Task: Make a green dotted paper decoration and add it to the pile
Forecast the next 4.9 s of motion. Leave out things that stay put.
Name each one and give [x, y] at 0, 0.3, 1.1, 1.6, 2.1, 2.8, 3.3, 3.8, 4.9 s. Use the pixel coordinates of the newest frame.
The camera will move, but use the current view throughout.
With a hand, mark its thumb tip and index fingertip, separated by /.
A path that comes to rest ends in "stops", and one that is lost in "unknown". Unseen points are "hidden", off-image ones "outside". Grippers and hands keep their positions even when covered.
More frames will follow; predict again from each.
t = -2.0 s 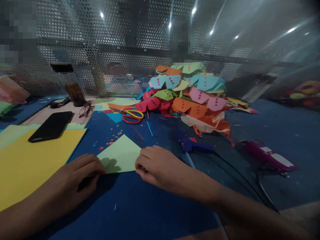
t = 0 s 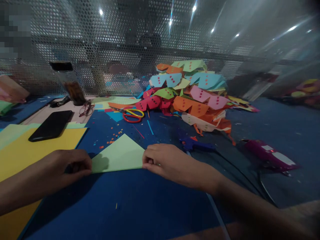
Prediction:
left hand: [90, 168]/[87, 173] [90, 167]/[86, 172] [92, 166]/[85, 172] [91, 166]/[85, 171] [91, 168]/[83, 171] [85, 165]/[86, 171] [84, 168]/[87, 173] unknown
right hand: [144, 165]/[147, 167] [145, 165]/[147, 167] [147, 164]/[149, 164] [149, 163]/[151, 164] [154, 161]/[153, 163] [155, 161]/[149, 166] [147, 167]/[149, 167] [143, 165]/[144, 165] [142, 168]/[140, 170]

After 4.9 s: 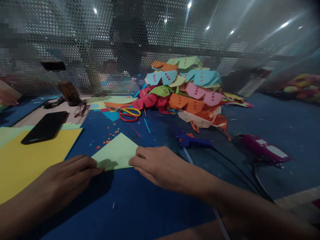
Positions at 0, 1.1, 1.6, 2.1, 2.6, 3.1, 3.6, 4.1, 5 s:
left hand: [88, 174]/[103, 173] [93, 172]/[112, 170] [93, 171]/[114, 169] [95, 172]/[113, 172] [91, 174]/[108, 172] [91, 175]/[103, 172] [95, 172]/[102, 171] [96, 170]/[99, 171] [96, 165]/[96, 169]
right hand: [139, 167]/[137, 168] [130, 172]/[125, 168] [131, 171]/[125, 169] [131, 172]/[124, 169] [133, 175]/[131, 171] [137, 169]/[136, 168] [137, 165]/[140, 166] [138, 165]/[140, 166] [143, 159]/[142, 160]

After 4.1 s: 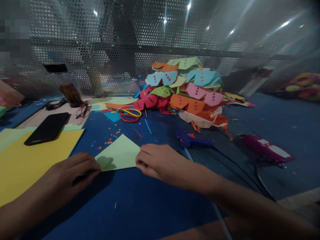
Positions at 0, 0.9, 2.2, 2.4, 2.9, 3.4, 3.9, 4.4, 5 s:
left hand: [98, 171]/[101, 171] [98, 166]/[98, 170] [81, 176]/[96, 174] [80, 177]/[95, 172] [83, 178]/[102, 170] [99, 185]/[110, 169] [105, 187]/[116, 167] [104, 182]/[118, 168] [104, 182]/[118, 168]
right hand: [139, 165]/[141, 167] [144, 159]/[143, 161] [148, 158]/[144, 161] [148, 158]/[144, 161] [151, 157]/[145, 161] [152, 157]/[145, 161] [154, 156]/[145, 161] [159, 156]/[146, 162] [136, 165]/[135, 165]

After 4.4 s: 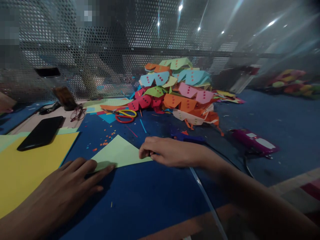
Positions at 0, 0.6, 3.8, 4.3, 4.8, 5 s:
light green folded paper: [117, 154] [116, 153] [117, 155] [116, 155] [114, 148] [105, 139]
right hand: [154, 154]/[141, 160] [132, 164]/[130, 164] [150, 161]/[150, 164] [147, 161]/[149, 162] [147, 151]/[147, 154] [151, 143]/[150, 148]

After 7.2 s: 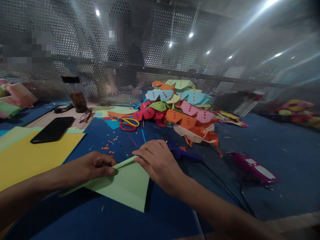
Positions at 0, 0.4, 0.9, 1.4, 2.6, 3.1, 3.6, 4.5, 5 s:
light green folded paper: [126, 182] [124, 186] [120, 179] [116, 172] [117, 176] [118, 173] stops
left hand: [120, 171]/[116, 179] [113, 168]/[114, 174] [112, 160]/[115, 160] [111, 155]/[112, 156] [105, 168]/[116, 173] [110, 187]/[121, 177] [111, 194]/[122, 180] [112, 191]/[121, 178] [110, 196]/[124, 178]
right hand: [134, 158]/[134, 155] [133, 162]/[134, 164] [137, 165]/[127, 161] [127, 193]/[120, 179] [122, 180]/[124, 179] [124, 186]/[124, 179] [123, 184]/[125, 178] [122, 180]/[122, 174] [123, 181]/[122, 175]

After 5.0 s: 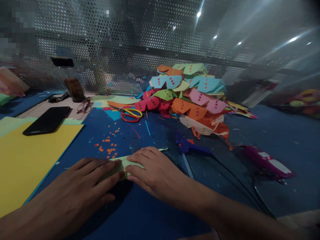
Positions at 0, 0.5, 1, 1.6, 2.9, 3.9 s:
left hand: [114, 192]/[129, 173] [114, 196]/[125, 178] [114, 196]/[128, 178] [113, 197]/[129, 176] [114, 196]/[129, 177] [113, 193]/[130, 182]
right hand: [128, 177]/[127, 170] [127, 176]/[127, 170] [129, 177]/[127, 170] [145, 173]/[127, 169] [141, 173]/[127, 166] [139, 172]/[127, 168]

